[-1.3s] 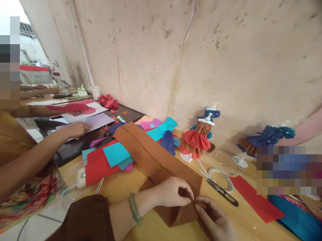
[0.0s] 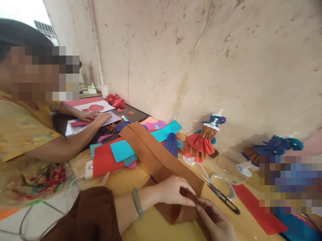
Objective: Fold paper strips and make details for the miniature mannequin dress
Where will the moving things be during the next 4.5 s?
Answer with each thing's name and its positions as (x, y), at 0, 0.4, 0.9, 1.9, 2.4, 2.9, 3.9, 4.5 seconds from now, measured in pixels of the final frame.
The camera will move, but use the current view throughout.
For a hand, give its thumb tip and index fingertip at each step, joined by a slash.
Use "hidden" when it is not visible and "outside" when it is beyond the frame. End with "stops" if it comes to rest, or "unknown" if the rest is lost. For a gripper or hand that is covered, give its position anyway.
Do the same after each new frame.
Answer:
small brown paper strip: (182, 211) (183, 210) (183, 207) (185, 207) (186, 211) (186, 205) (187, 208) (187, 212)
left hand: (196, 209)/(198, 198) (193, 202)/(197, 200) (192, 197)/(195, 197) (192, 198)/(193, 196) (193, 200)/(195, 200) (191, 195)/(195, 195) (193, 196)/(195, 196) (193, 203)/(197, 200)
right hand: (198, 207)/(196, 200) (197, 207)/(195, 200) (199, 202)/(195, 198) (199, 203)/(195, 199) (197, 203)/(194, 199) (202, 204)/(199, 198) (201, 205)/(198, 200) (201, 206)/(200, 194)

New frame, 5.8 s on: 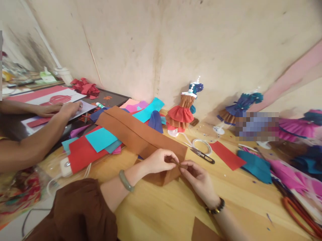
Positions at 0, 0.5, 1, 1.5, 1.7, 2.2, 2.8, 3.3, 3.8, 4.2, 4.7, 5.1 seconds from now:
left hand: (175, 166)/(179, 164) (176, 163)/(177, 161) (177, 164)/(178, 161) (177, 165)/(179, 164) (176, 165)/(178, 164) (176, 162)/(177, 161) (173, 159)/(176, 158) (172, 158)/(177, 158) (177, 164)/(178, 163) (177, 165)/(179, 167) (176, 164)/(177, 167) (176, 162)/(178, 159)
right hand: (182, 169)/(181, 166) (182, 166)/(180, 163) (184, 166)/(180, 164) (181, 168)/(177, 163) (182, 167)/(178, 165) (183, 166)/(179, 162) (186, 165)/(180, 159) (187, 166)/(181, 160) (182, 167)/(178, 161) (181, 167)/(178, 166) (182, 167)/(179, 163) (183, 167)/(182, 163)

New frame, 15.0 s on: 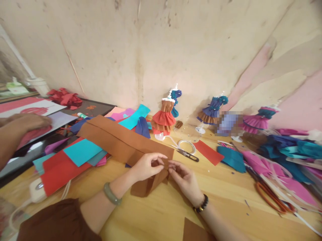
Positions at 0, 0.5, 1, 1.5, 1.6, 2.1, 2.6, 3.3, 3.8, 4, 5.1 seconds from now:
left hand: (164, 167)/(167, 159) (162, 164)/(165, 164) (162, 165)/(165, 165) (162, 168)/(164, 163) (162, 167)/(164, 163) (163, 166)/(164, 162) (163, 168)/(165, 166) (163, 167)/(163, 164) (160, 163)/(163, 162) (162, 163)/(163, 164) (163, 168)/(167, 169)

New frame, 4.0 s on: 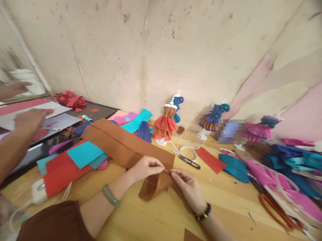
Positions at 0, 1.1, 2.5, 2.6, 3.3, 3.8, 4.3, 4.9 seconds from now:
small brown paper strip: (160, 183) (159, 190) (185, 157) (190, 154) (167, 166) (170, 169) (168, 172) (168, 174)
left hand: (163, 169)/(164, 170) (164, 174)/(168, 175) (158, 154)/(155, 150) (162, 157)/(163, 162) (158, 158)/(156, 151) (166, 178)/(168, 180) (165, 174)/(168, 172) (165, 178)/(167, 175)
right hand: (172, 174)/(169, 173) (171, 176)/(172, 165) (203, 154)/(205, 149) (193, 161)/(195, 154) (169, 182)/(166, 176) (171, 179)/(168, 175) (174, 178)/(172, 177) (172, 178)/(172, 175)

